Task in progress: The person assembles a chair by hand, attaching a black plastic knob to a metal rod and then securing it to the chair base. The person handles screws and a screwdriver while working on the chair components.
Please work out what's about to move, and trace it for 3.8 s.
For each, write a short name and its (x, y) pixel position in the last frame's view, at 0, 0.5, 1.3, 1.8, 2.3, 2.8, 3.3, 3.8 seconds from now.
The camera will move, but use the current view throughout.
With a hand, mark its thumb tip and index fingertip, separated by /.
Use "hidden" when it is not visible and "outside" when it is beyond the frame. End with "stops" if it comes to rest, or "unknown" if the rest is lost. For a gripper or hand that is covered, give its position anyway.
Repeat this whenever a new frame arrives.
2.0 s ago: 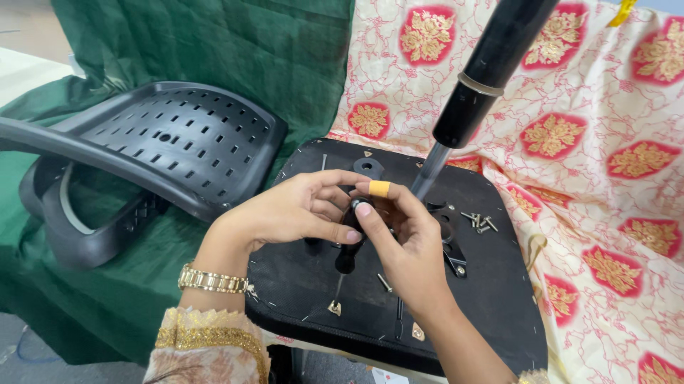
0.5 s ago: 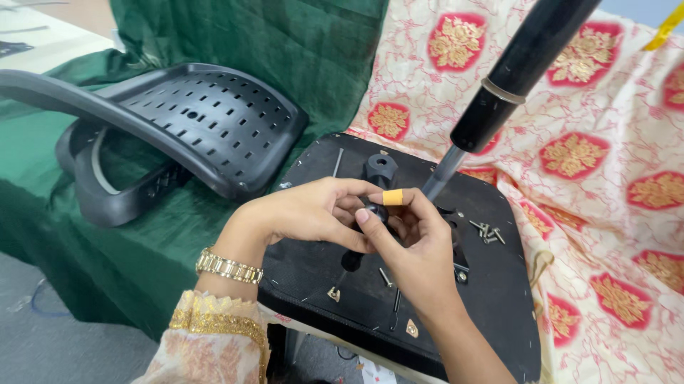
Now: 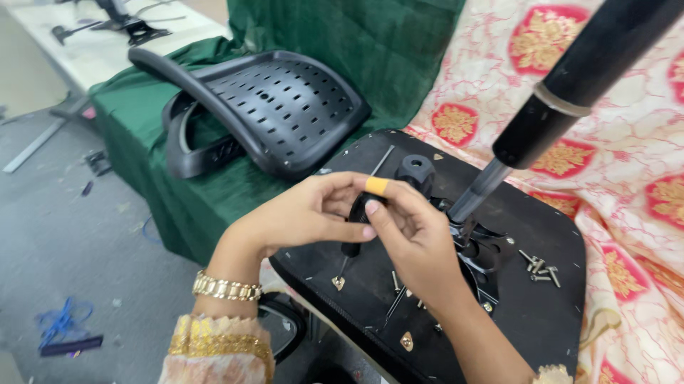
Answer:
black-handled screwdriver: (354, 235) (353, 233) (358, 229) (358, 225) (370, 233) (384, 241) (377, 231) (360, 226)
left hand: (367, 235)/(384, 192) (368, 230)/(373, 188) (368, 229)/(397, 191) (377, 229)/(411, 194) (386, 234)/(413, 199) (399, 254)/(418, 195) (391, 239)/(426, 208) (375, 239)/(410, 227)
right hand: (371, 209)/(360, 188) (364, 211)/(358, 183) (357, 190)/(375, 182) (368, 196)/(387, 183) (379, 213)/(389, 191) (384, 221)/(397, 196) (374, 203)/(393, 189) (379, 193)/(369, 184)

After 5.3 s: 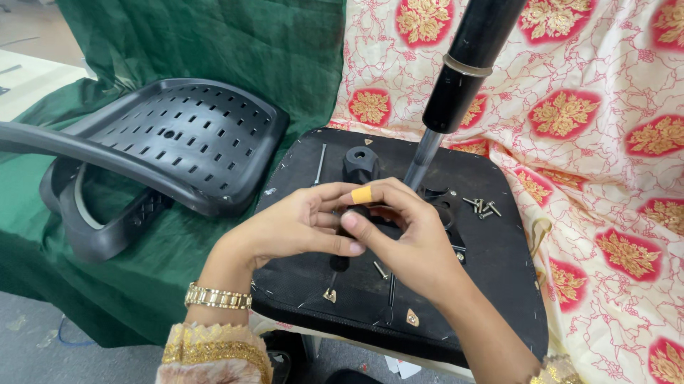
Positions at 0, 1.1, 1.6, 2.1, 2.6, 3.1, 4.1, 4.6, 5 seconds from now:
black-handled screwdriver: (341, 251) (340, 242) (347, 248) (357, 256) (346, 253) (338, 248) (350, 253) (355, 257) (353, 250)
left hand: (351, 250)/(367, 196) (345, 240)/(377, 199) (356, 250)/(373, 203) (363, 248)/(373, 204) (356, 256)/(368, 203) (347, 253)/(375, 204) (360, 260)/(374, 215) (363, 266)/(378, 222) (357, 264)/(373, 229)
right hand: (348, 219)/(348, 204) (345, 212)/(335, 189) (359, 227)/(345, 202) (377, 229)/(364, 205) (352, 226)/(347, 204) (342, 222)/(339, 200) (347, 234)/(351, 195) (350, 237)/(368, 214) (352, 231)/(358, 206)

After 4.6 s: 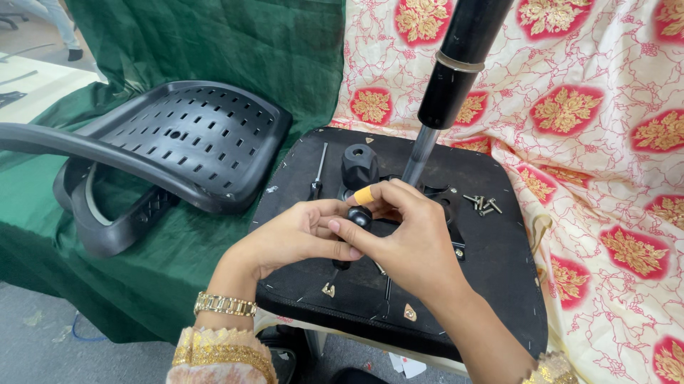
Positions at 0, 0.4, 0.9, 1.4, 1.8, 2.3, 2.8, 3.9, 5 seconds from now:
black-handled screwdriver: (346, 245) (344, 239) (334, 232) (333, 225) (344, 232) (345, 237) (341, 237) (343, 234) (342, 248)
left hand: (353, 254)/(371, 213) (348, 252)/(366, 220) (337, 242)/(363, 221) (339, 250)/(353, 239) (353, 255)/(364, 240) (358, 260)/(363, 250) (353, 259)/(355, 249) (354, 262)/(365, 258) (335, 295)/(327, 282)
right hand: (340, 225)/(359, 204) (342, 219)/(348, 195) (344, 208)/(336, 187) (343, 211)/(334, 188) (344, 216)/(345, 173) (342, 222)/(346, 176) (336, 222)/(346, 176) (340, 219)/(358, 158) (333, 230)/(324, 204)

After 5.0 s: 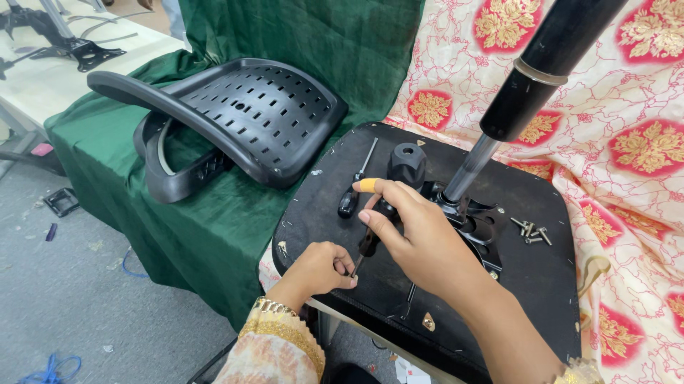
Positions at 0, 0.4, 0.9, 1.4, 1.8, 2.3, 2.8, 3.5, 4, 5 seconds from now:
black-handled screwdriver: (371, 239) (373, 224) (375, 223) (368, 223) (365, 226) (362, 228) (363, 225) (373, 228) (373, 225) (375, 231)
left hand: (354, 285)/(350, 271) (373, 240)/(383, 227) (385, 243)/(397, 228) (382, 242)/(393, 232) (385, 241)/(399, 222) (382, 245)/(395, 223) (376, 246)/(394, 225) (384, 256)/(392, 255) (387, 255)/(391, 248) (391, 258)/(403, 244)
right hand: (367, 218)/(363, 192) (354, 204)/(360, 180) (375, 203)/(401, 186) (378, 208)/(384, 181) (379, 214)/(382, 184) (370, 218)/(370, 186) (356, 210)/(367, 170) (374, 204)/(399, 167) (391, 211)/(392, 167) (386, 217)/(382, 162)

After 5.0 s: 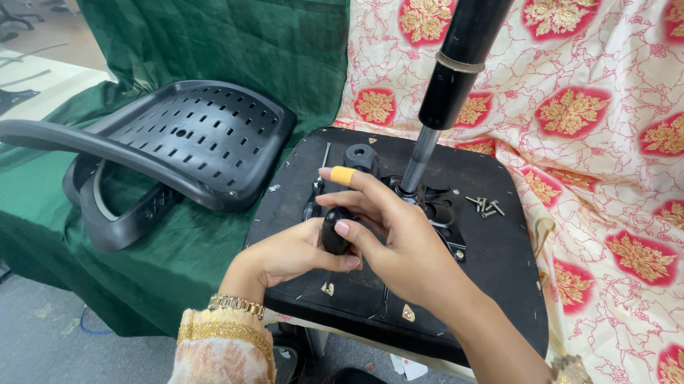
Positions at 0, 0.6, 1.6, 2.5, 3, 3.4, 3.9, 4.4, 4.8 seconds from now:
black-handled screwdriver: (335, 241) (337, 238) (352, 240) (335, 238) (332, 239) (338, 240) (343, 234) (505, 235) (483, 274)
left hand: (356, 262)/(366, 246) (352, 264)/(361, 255) (360, 264)/(375, 253) (350, 254)/(369, 237) (354, 261)/(366, 244) (354, 262)/(369, 246) (361, 251)/(368, 242) (379, 227)/(379, 211) (303, 239)/(311, 231)
right hand: (339, 227)/(326, 174) (320, 215)/(317, 164) (352, 219)/(344, 165) (334, 212)/(336, 164) (326, 222)/(325, 169) (321, 218)/(337, 177) (324, 229)/(348, 178) (505, 240)/(508, 220) (443, 306)/(444, 288)

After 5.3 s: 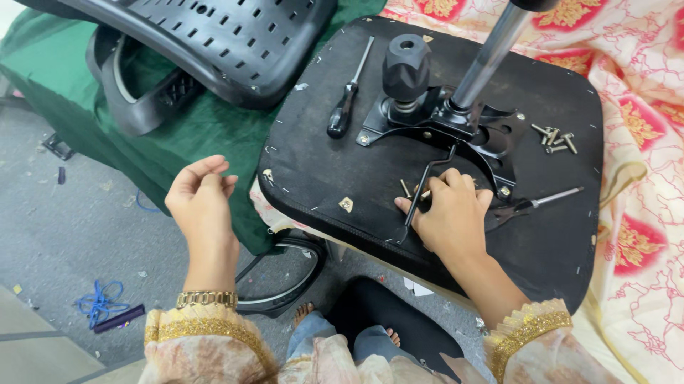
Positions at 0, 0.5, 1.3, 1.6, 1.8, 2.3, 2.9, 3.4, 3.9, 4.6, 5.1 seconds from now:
silver screw: (405, 188) (429, 183) (261, 171) (256, 174) (252, 173) (242, 171) (237, 163) hidden hidden hidden hidden
left hand: (215, 172)/(221, 158) (278, 174)/(270, 163) (276, 167)/(263, 143) (273, 167)/(265, 143) (278, 166)/(272, 146) (228, 162)/(252, 149) (242, 176)/(261, 156) (256, 186)/(269, 161) (249, 182)/(268, 159) (477, 151)/(485, 137) (478, 207)/(471, 190)
right hand: (399, 204)/(421, 195) (436, 185)/(446, 179) (274, 165)/(283, 167) (266, 167)/(277, 169) (256, 167)/(272, 166) (249, 177)/(251, 167) (240, 180)/(236, 143) (244, 168)/(246, 144) (237, 160)/(248, 147) (505, 147)/(501, 124) (506, 214)/(495, 169)

